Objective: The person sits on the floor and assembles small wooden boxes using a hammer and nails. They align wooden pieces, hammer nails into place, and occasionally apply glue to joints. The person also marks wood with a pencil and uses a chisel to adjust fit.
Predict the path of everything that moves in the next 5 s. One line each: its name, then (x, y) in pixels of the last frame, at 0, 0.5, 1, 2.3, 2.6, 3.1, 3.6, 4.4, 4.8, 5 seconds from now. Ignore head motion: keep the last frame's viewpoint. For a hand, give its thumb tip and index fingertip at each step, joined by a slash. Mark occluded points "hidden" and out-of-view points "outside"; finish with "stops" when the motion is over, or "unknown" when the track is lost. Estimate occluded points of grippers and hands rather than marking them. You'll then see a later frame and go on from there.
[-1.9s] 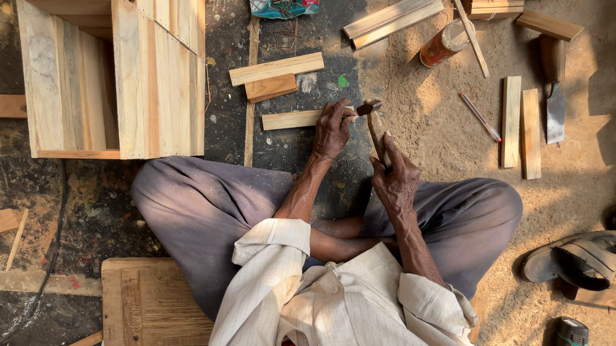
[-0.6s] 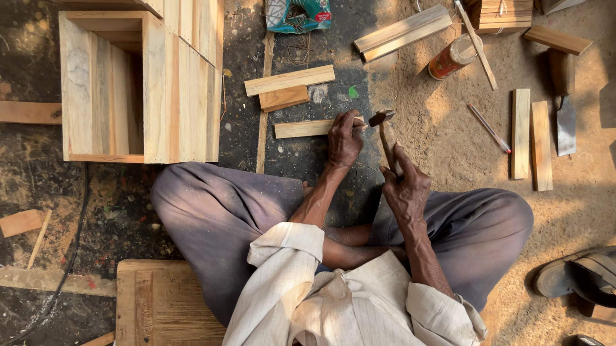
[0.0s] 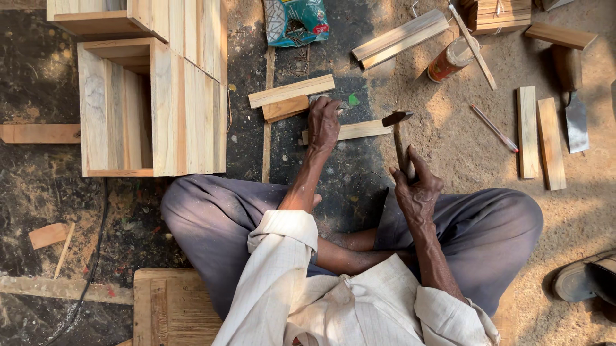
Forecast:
hammer with wooden handle: (400, 142) (383, 146) (352, 162) (351, 164) (350, 164) (342, 151) (336, 147) (330, 144) (328, 148) (337, 145)
left hand: (335, 105)/(342, 96) (326, 107)/(334, 108) (298, 133)/(300, 127) (302, 128)/(302, 130) (307, 132)/(305, 127) (307, 133)/(300, 123) (306, 134)/(299, 121) (307, 134)/(298, 122) (308, 133)/(300, 123) (308, 143)/(291, 116)
right hand: (394, 169)/(412, 148) (379, 174)/(392, 150) (354, 187)/(358, 161) (353, 187)/(358, 162) (352, 187)/(357, 158) (346, 177)/(351, 147) (340, 172)/(344, 144) (336, 169)/(336, 145) (338, 171)/(334, 149) (347, 169)/(343, 146)

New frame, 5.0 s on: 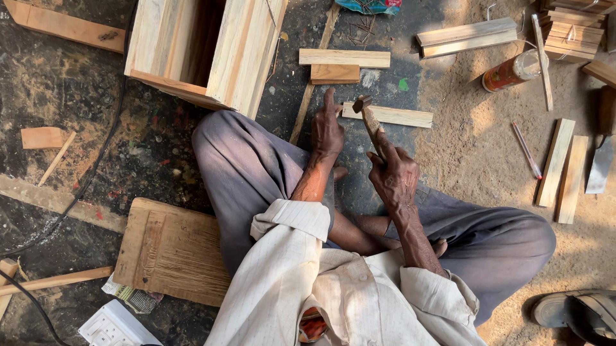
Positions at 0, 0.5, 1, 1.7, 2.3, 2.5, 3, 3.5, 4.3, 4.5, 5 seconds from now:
hammer with wooden handle: (372, 127) (375, 129) (366, 125) (363, 126) (369, 127) (364, 128) (379, 136) (433, 169) (446, 171) (453, 174) (453, 174)
long pale wooden slat: (388, 114) (388, 114) (388, 115) (388, 114) (387, 115) (387, 115) (387, 114) (376, 111) stops
short brown wooden block: (335, 73) (335, 73) (335, 73) (335, 73) (335, 73) (335, 73) (335, 73) (337, 73) (346, 77) (381, 104) (380, 136)
left hand: (336, 119)/(330, 86) (341, 112)/(337, 98) (341, 109)/(340, 94) (340, 108)/(339, 97) (340, 107)/(340, 96) (341, 111)/(339, 98) (340, 112)/(341, 98) (319, 96)/(322, 75) (326, 95)/(334, 71) (368, 117)/(376, 102) (368, 147)/(376, 127)
right hand: (375, 153)/(380, 129) (372, 154)/(383, 132) (364, 151)/(374, 129) (366, 152)/(369, 128) (370, 151)/(374, 127) (366, 153)/(371, 129) (376, 161)/(386, 138) (433, 184)/(443, 168) (458, 173)/(474, 157) (512, 134)/(565, 114) (547, 88)/(555, 82)

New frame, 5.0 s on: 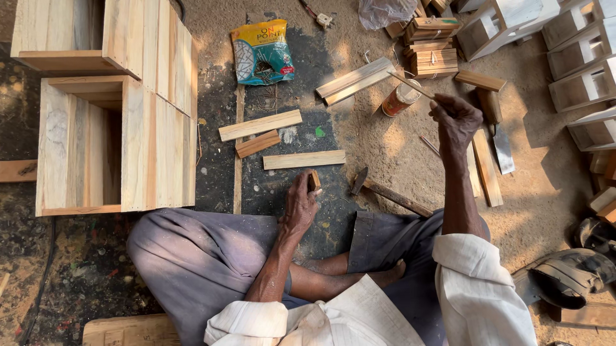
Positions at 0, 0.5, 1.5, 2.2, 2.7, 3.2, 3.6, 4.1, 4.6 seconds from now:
thin wooden glue stick: (424, 91) (441, 96) (427, 94) (455, 99) (465, 104) (412, 150) (368, 175) stops
right hand: (433, 101)/(437, 95) (447, 98)/(451, 100) (419, 95)/(423, 92) (475, 98)/(473, 98) (494, 111)/(492, 109) (444, 158)/(440, 154) (401, 176)/(394, 174) (398, 177)/(392, 173) (396, 178)/(393, 174)

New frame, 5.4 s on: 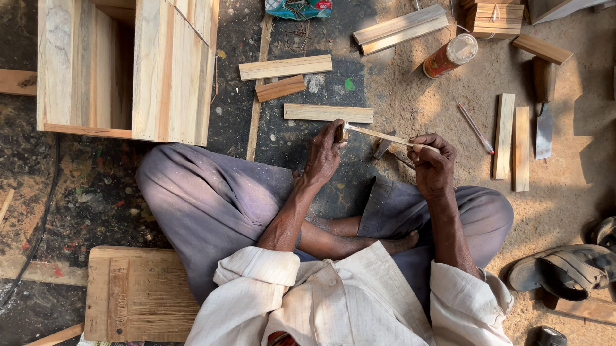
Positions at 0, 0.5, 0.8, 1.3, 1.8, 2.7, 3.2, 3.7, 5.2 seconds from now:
long pale wooden slat: (328, 112) (328, 112) (328, 112) (328, 112) (328, 112) (328, 112) (328, 112) (328, 112) (311, 142)
short brown wooden block: (342, 133) (342, 133) (342, 132) (343, 133) (342, 132) (338, 132) (336, 136) (345, 137) (357, 133)
thin wooden glue stick: (392, 137) (389, 135) (390, 143) (391, 140) (390, 143) (456, 79) (469, 42) (502, 65) (502, 65)
left hand: (337, 144)/(343, 121) (336, 144)/(342, 120) (338, 143)/(343, 120) (337, 144)/(343, 121) (337, 145)/(343, 121) (334, 143)/(339, 122) (333, 144)/(339, 124) (340, 147)/(347, 125) (352, 147)/(355, 119)
right hand: (419, 147)/(417, 142) (418, 144)/(416, 140) (422, 150)/(419, 145) (423, 151)/(422, 146) (421, 152)/(418, 147) (466, 110)/(468, 104) (467, 77)/(478, 64) (377, 159)/(386, 134) (352, 146)/(356, 126)

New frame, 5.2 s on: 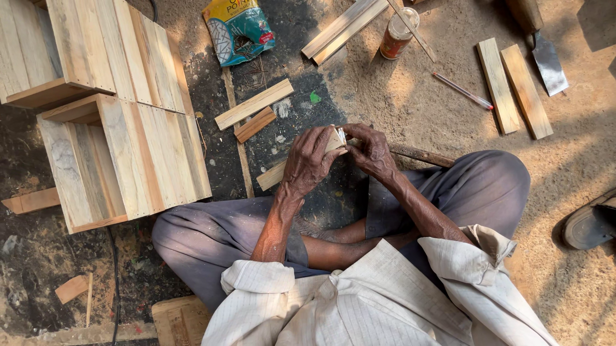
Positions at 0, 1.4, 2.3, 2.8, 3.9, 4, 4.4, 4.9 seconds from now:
right hand: (343, 149)/(340, 129) (349, 150)/(334, 130) (344, 151)/(333, 131) (346, 151)/(336, 132) (346, 152)/(334, 129) (346, 153)/(338, 124) (352, 160)/(346, 134) (360, 149)/(358, 123)

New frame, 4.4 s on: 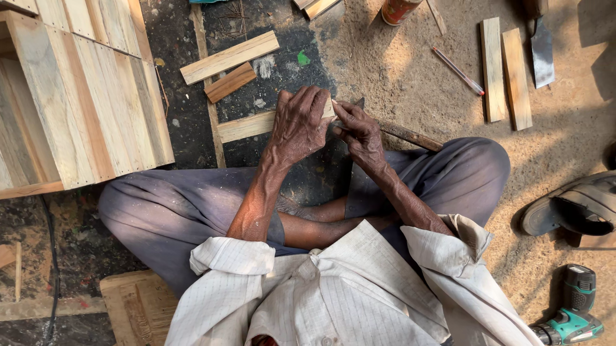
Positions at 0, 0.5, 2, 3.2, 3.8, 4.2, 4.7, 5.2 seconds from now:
hammer with wooden handle: (397, 131) (397, 131) (382, 115) (371, 118) (367, 119) (374, 118) (373, 113) (368, 119)
long pale wooden slat: (275, 121) (279, 116) (286, 114) (281, 116) stops
left hand: (330, 119)/(327, 93) (331, 112)/(330, 91) (340, 112)/(336, 90) (335, 113)/(329, 97) stops
right hand: (335, 132)/(332, 104) (344, 121)/(345, 93) (382, 124)/(376, 102) (368, 135)/(362, 107) (368, 130)/(362, 106) (368, 127)/(367, 106) (372, 124)/(371, 100) (368, 131)/(359, 106)

